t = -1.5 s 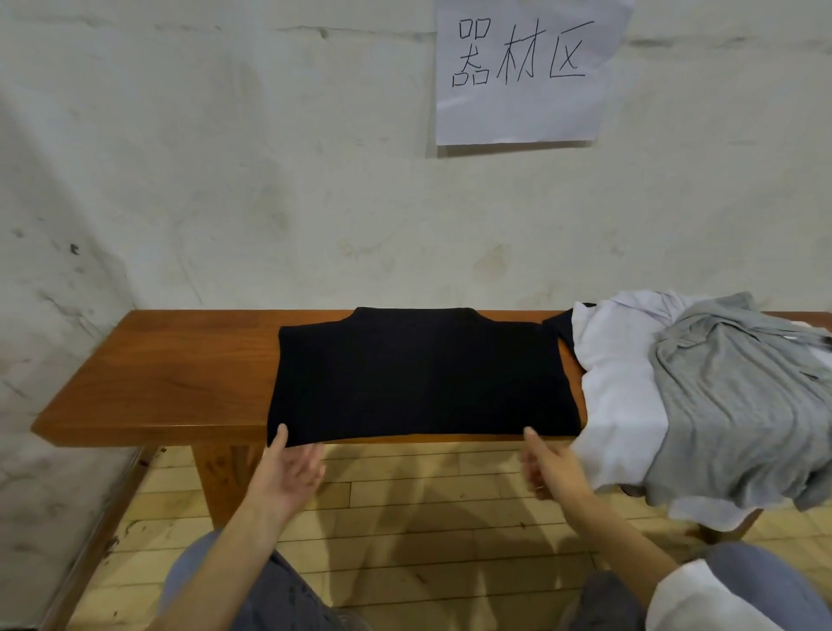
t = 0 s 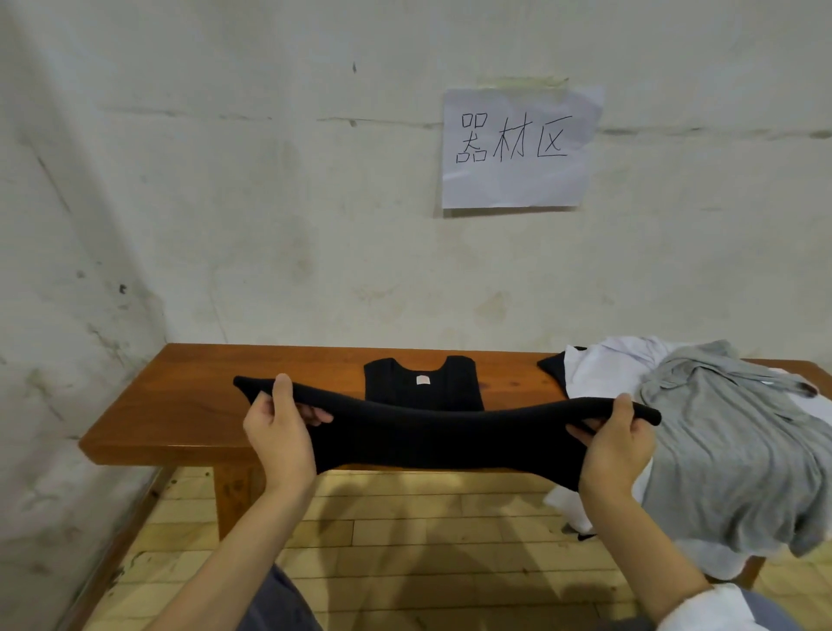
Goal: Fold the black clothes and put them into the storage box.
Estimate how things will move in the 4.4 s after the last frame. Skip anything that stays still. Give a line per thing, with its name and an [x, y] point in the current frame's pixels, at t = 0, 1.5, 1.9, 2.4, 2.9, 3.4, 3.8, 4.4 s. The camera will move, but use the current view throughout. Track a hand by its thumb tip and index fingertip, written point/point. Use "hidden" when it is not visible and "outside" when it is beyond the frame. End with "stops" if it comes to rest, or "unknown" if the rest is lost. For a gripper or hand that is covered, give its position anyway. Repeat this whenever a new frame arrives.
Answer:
black tank top: [435, 427] [423, 404] [442, 412] [440, 418] [438, 432] [434, 436] [440, 417] [444, 326]
left hand: [282, 376]/[308, 397] [404, 399]/[399, 379] [418, 405]/[415, 408] [427, 415]/[416, 390] [413, 450]/[412, 408] [391, 419]/[408, 419] [388, 359]/[381, 362] [386, 322]/[396, 313]
right hand: [626, 395]/[598, 401] [451, 413]/[452, 387] [482, 404]/[465, 380] [473, 424]/[480, 397] [480, 456]/[476, 408] [487, 438]/[478, 433] [496, 380]/[497, 387] [509, 343]/[493, 332]

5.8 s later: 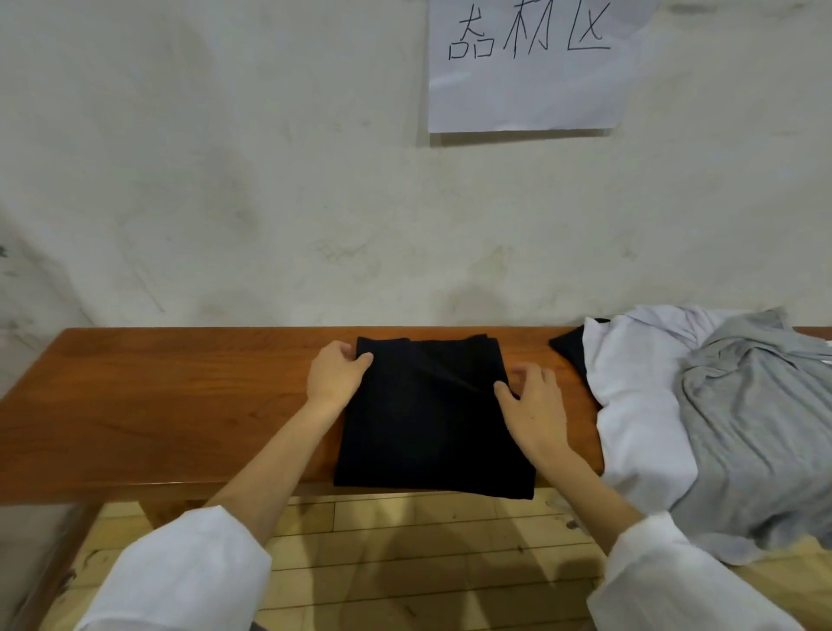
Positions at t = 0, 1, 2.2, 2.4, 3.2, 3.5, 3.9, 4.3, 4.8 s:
black tank top: [432, 415] [434, 412] [436, 423] [433, 431] outside outside outside outside outside
left hand: [368, 352]/[350, 347] [373, 338]/[359, 322] [392, 401]/[370, 390] [385, 424]/[388, 369] outside outside outside outside outside
right hand: [501, 379]/[512, 367] [477, 349]/[492, 328] [499, 411]/[518, 402] [501, 426]/[500, 373] outside outside outside outside outside

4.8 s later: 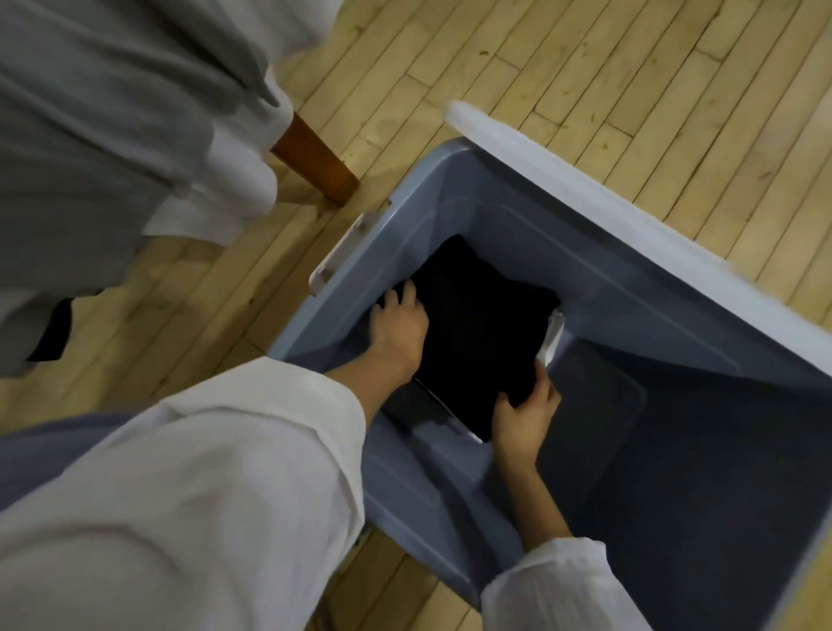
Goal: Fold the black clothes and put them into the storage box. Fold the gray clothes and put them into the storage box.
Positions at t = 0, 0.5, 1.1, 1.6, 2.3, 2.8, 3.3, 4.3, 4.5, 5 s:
black tank top: [478, 333] [467, 328] [443, 349] [443, 349] [443, 349] hidden hidden hidden hidden hidden
gray tank top: [91, 124] [91, 124] [91, 124] [91, 124] [91, 124] outside outside outside outside outside
left hand: [403, 327]/[411, 292] [427, 352]/[431, 298] [398, 329]/[401, 303] [34, 354]/[12, 379] unknown
right hand: [503, 394]/[536, 360] [498, 329]/[541, 305] [420, 296]/[437, 278] [4, 333]/outside outside outside unknown

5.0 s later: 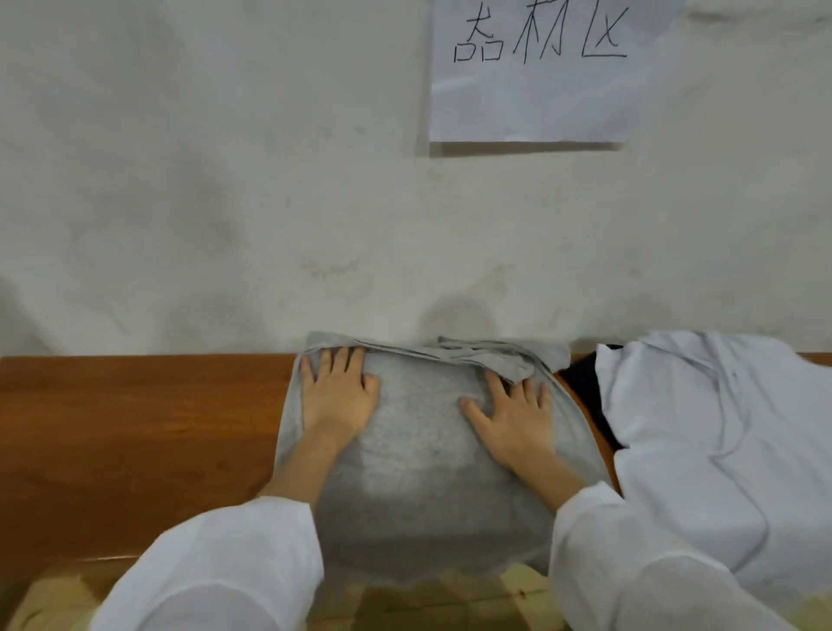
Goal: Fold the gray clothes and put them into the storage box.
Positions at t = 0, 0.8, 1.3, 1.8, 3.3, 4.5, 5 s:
gray tank top: [429, 449] [426, 455] [432, 464] [422, 487] [416, 477] [416, 492] [417, 460]
left hand: [366, 368]/[359, 341] [369, 368]/[357, 341] [367, 398]/[353, 363] [307, 461]/[294, 467] [322, 435]/[310, 416] [262, 573]/[258, 557] [312, 569]/[294, 545]
right hand: [463, 395]/[488, 361] [460, 394]/[480, 359] [472, 442]/[489, 395] [475, 482]/[503, 432] [493, 430]/[526, 386] [553, 553]/[560, 555] [539, 577]/[552, 575]

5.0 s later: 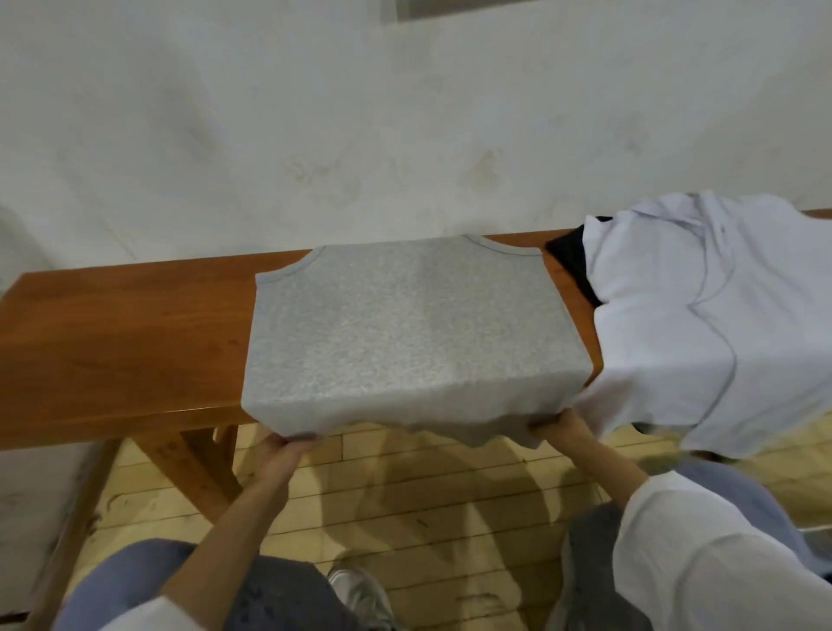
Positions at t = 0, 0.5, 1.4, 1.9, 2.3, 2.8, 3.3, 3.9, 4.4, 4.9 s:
gray tank top: [413, 341] [413, 351] [426, 385] [412, 355] [416, 333] [413, 327] stops
left hand: [326, 427]/[309, 413] [315, 464]/[309, 460] [277, 478]/[296, 438] [157, 331]/[173, 339] [170, 271]/[184, 285] [256, 254]/[245, 253] [344, 335]/[327, 297] [369, 378]/[362, 324] [428, 375]/[406, 349] [323, 397]/[332, 399]
right hand: [529, 429]/[539, 424] [545, 462]/[546, 464] [635, 446]/[605, 425] [650, 297]/[640, 323] [632, 245]/[623, 267] [543, 240]/[551, 246] [477, 313]/[491, 276] [464, 367]/[463, 315] [446, 391]/[430, 327] [543, 363]/[538, 368]

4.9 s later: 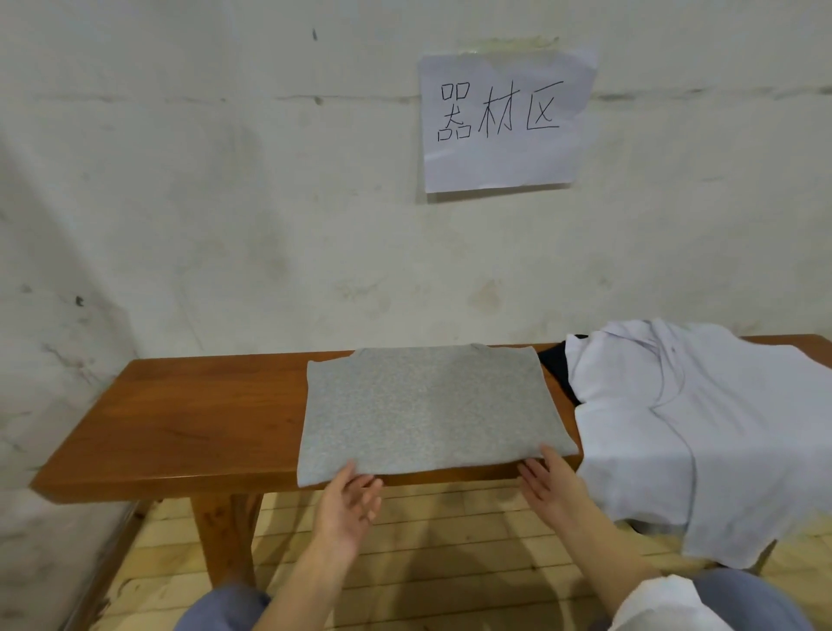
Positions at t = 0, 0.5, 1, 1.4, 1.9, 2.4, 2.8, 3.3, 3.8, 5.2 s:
gray tank top: [429, 411] [428, 409] [426, 414] [429, 425] [433, 425] [429, 393] [424, 402] [441, 423] [443, 435] [440, 447]
left hand: [360, 465]/[366, 468] [328, 458]/[336, 459] [279, 425]/[291, 426] [260, 435]/[274, 439] [265, 400]/[279, 402] [311, 322]/[317, 322] [396, 385]/[398, 373] [419, 422]/[417, 401] [427, 436]/[420, 396] [410, 403]/[401, 405]
right hand: [532, 446]/[531, 453] [534, 426]/[524, 438] [597, 411]/[569, 418] [640, 412]/[614, 429] [638, 377]/[618, 406] [538, 313]/[517, 321] [439, 401]/[449, 390] [479, 413]/[467, 401] [480, 419]/[483, 392] [513, 385]/[503, 377]

